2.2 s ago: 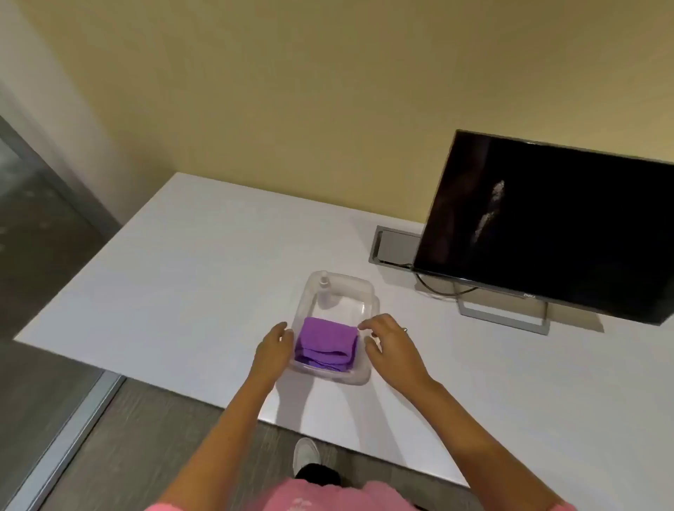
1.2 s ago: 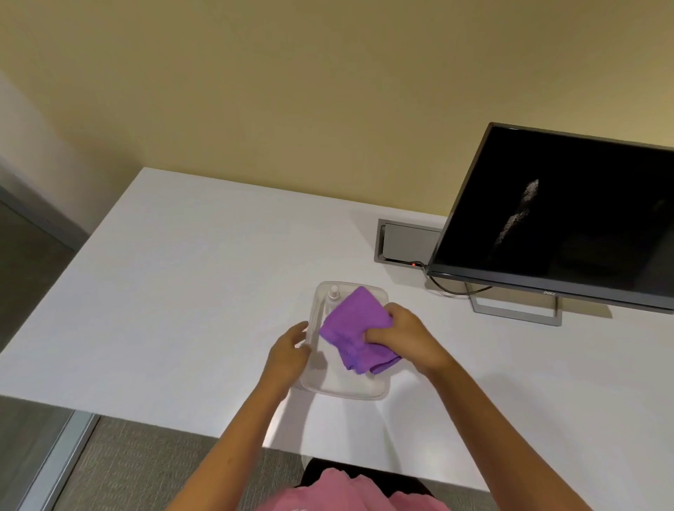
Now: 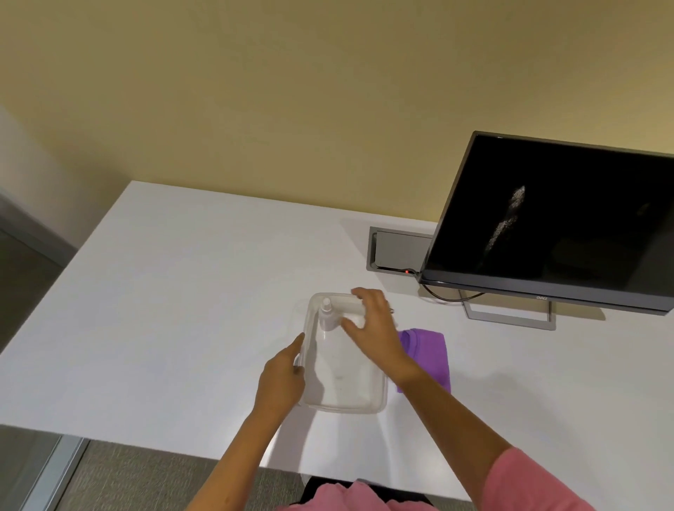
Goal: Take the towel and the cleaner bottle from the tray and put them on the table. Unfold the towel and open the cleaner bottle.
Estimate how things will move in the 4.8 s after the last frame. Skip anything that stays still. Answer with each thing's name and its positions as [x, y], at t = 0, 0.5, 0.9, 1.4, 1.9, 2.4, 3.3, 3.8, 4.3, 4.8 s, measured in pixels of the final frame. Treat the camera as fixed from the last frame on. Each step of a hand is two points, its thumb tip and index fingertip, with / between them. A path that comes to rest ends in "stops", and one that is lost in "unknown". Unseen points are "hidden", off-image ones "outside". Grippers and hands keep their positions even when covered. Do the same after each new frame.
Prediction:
purple towel: [427, 356] [427, 356] [427, 356] [427, 356] [427, 356] [427, 356] [443, 383] [519, 380] [575, 357] [663, 350]
small white spray bottle: [327, 315] [330, 313] [402, 313] [501, 360] [504, 361] stops
left hand: [295, 365]/[302, 330] [298, 367]/[304, 330] [307, 370]/[300, 336] [390, 389]/[381, 355] [374, 386]/[361, 359] [370, 397]/[367, 358] [415, 392]/[414, 365] [473, 351]/[496, 325] [506, 325]/[562, 333] [631, 274]/[657, 261]
right hand: [342, 321]/[352, 294] [325, 315]/[327, 307] [406, 317]/[410, 306] [501, 359]/[501, 355] [499, 365]/[508, 348] [469, 373]/[468, 358] [466, 363]/[463, 354] [555, 382]/[561, 353] [650, 361]/[621, 325] outside

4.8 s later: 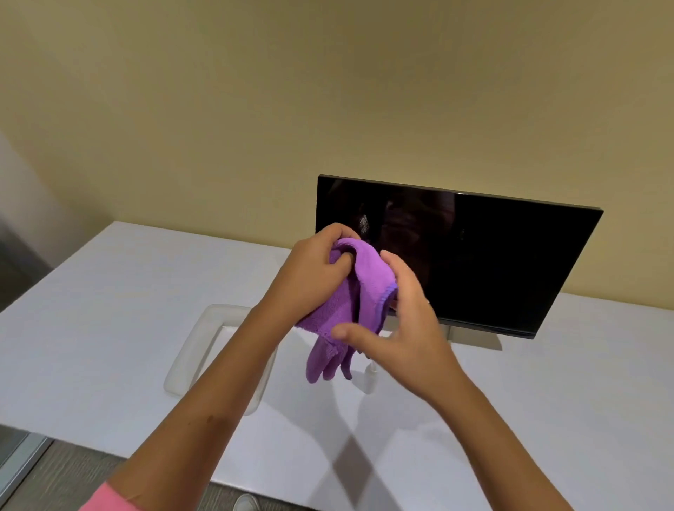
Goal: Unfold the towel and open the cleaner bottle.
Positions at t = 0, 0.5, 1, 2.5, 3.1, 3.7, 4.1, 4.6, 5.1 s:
purple towel: [348, 300] [323, 345] [294, 382] [318, 397] stops
small white spray bottle: [371, 376] hidden hidden [373, 375] [394, 387] [439, 413] [440, 424] [447, 426] [448, 416]
small clear bottle cap: hidden hidden hidden [371, 343] hidden hidden hidden hidden [388, 373]
left hand: [348, 253]/[363, 244] [311, 319]/[305, 327] [290, 346]/[295, 347] [334, 365]/[327, 339] [369, 371]/[385, 374] [382, 374]/[405, 377] [379, 383]/[400, 387] [379, 384]/[401, 391] [389, 379]/[392, 378]
right hand: [337, 321]/[369, 253] [337, 279]/[336, 275] [289, 332]/[293, 334] [362, 374]/[363, 360] [385, 382]/[381, 382] [404, 375]/[408, 397] [403, 383]/[399, 405] [411, 385]/[398, 402] [423, 382]/[421, 403]

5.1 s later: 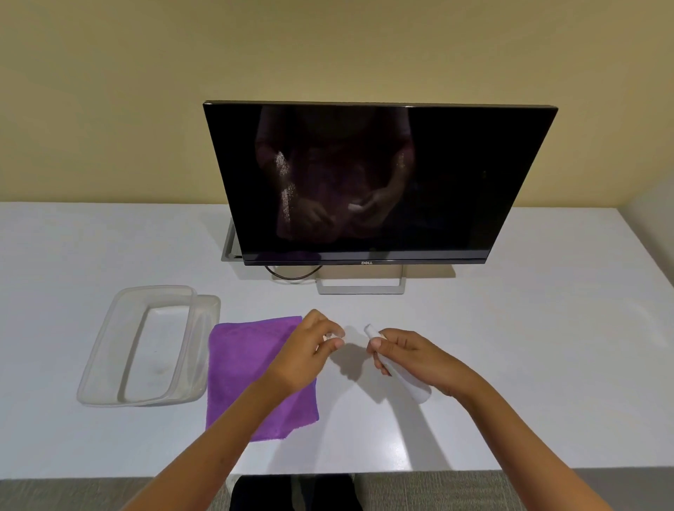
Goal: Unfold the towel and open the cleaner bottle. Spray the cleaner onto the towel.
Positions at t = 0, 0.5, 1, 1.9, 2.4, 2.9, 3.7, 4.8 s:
purple towel: [258, 374] [258, 374] [258, 374] [265, 381] [253, 373] [272, 348] [276, 366] [327, 447]
small white spray bottle: [401, 369] [390, 343] [390, 345] [388, 345] [376, 349] [410, 339] [389, 340] [373, 324]
left hand: [338, 338]/[342, 336] [338, 345]/[331, 341] [340, 343]/[334, 327] [234, 352]/[231, 360] [243, 328]/[216, 304] [264, 295]/[269, 275] [283, 304]/[289, 287] [366, 348]/[366, 325]
right hand: [372, 338]/[373, 359] [383, 345]/[384, 328] [383, 347]/[385, 330] [385, 345]/[384, 333] [383, 330]/[379, 324] [394, 293]/[368, 287] [369, 298]/[362, 263] [361, 277]/[371, 239]

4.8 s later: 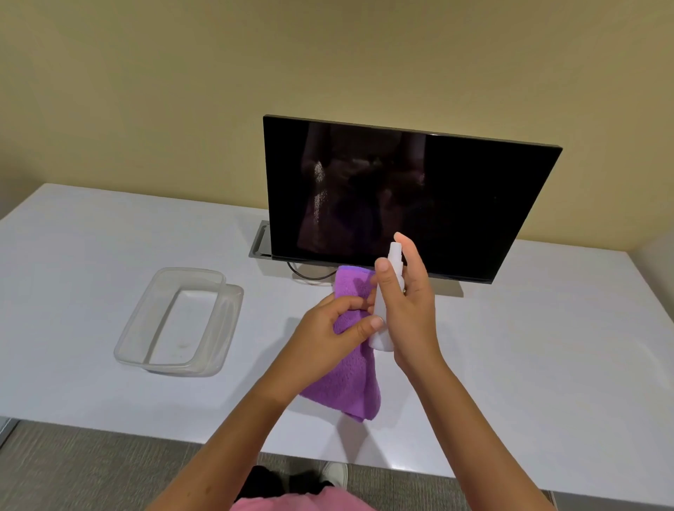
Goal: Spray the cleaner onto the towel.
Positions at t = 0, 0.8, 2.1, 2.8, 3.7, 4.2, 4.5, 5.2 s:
purple towel: [348, 358] [359, 392] [331, 293] [325, 287] [327, 287] [326, 288] [329, 290] [322, 293]
small white spray bottle: [386, 300] [383, 290] [388, 283] [359, 274] [347, 277] [352, 284] [358, 279] [348, 282]
left hand: [379, 317]/[379, 305] [378, 318]/[394, 322] [324, 254]/[330, 243] [329, 273]/[332, 237] [328, 282]/[324, 239] [323, 288]/[320, 242] [322, 286]/[319, 243] [317, 293]/[315, 247]
right hand: [381, 259]/[391, 231] [369, 261]/[385, 224] [377, 261]/[377, 232] [356, 293]/[342, 246] [343, 293]/[331, 254] [351, 302]/[338, 261] [357, 296]/[347, 256] [342, 299]/[334, 257]

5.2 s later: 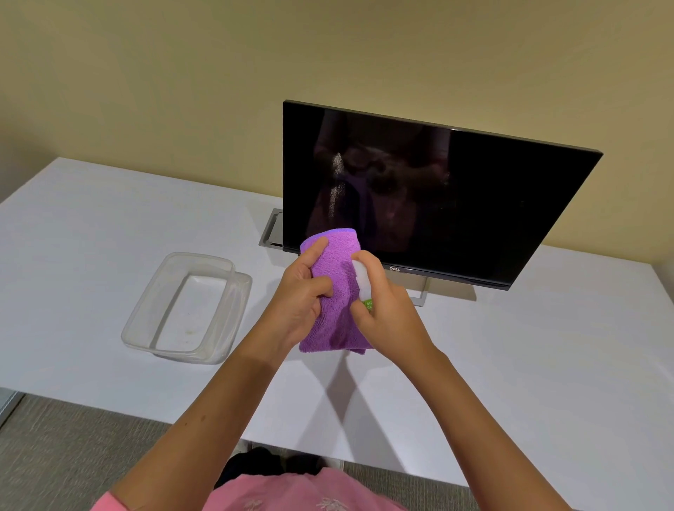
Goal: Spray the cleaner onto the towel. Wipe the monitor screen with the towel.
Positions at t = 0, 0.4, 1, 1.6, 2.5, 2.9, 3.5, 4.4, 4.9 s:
purple towel: [335, 293] [331, 296] [319, 307] [318, 318] [321, 310] [313, 309] [293, 283] [353, 200] [334, 186]
small white spray bottle: [364, 287] [359, 284] [403, 329] [408, 348] [411, 355] stops
left hand: [330, 293]/[330, 244] [326, 298]/[327, 248] [311, 309]/[312, 258] [307, 319]/[312, 271] [304, 311]/[326, 259] [287, 288]/[337, 251] [253, 194]/[266, 188] [293, 95]/[311, 98] [292, 101]/[312, 100]
right hand: [356, 301]/[350, 257] [353, 297]/[349, 254] [399, 327]/[401, 323] [403, 351]/[407, 343] [439, 322]/[459, 311] [347, 263]/[337, 269] [317, 231]/[309, 233] [341, 175]/[364, 176] [292, 150]/[331, 139]

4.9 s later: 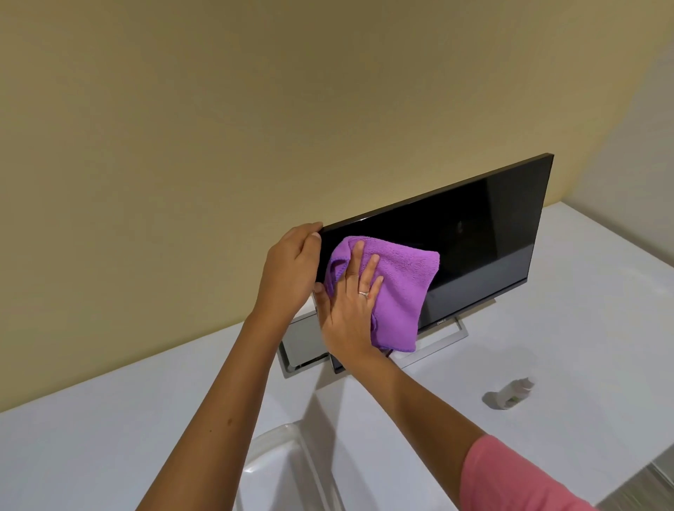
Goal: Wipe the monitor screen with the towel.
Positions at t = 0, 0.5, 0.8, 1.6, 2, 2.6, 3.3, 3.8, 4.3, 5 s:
purple towel: [388, 291] [422, 267] [386, 274] [387, 267] [411, 262] [370, 271] [470, 236] [437, 236] [512, 216] [539, 206]
left hand: [310, 235]/[321, 223] [304, 238]/[322, 221] [304, 237]/[329, 222] [298, 236]/[327, 221] [300, 235]/[326, 222] [302, 232]/[325, 222] [300, 238]/[322, 220] [368, 222]/[363, 203] [371, 216]/[374, 201] [371, 219]/[379, 203]
right hand: [322, 278]/[352, 247] [367, 251]/[411, 225] [324, 272]/[352, 228] [326, 273]/[343, 228] [348, 257]/[377, 217] [302, 290]/[309, 246] [413, 232]/[446, 190] [380, 262]/[385, 218] [457, 222]/[482, 179] [518, 200]/[543, 168]

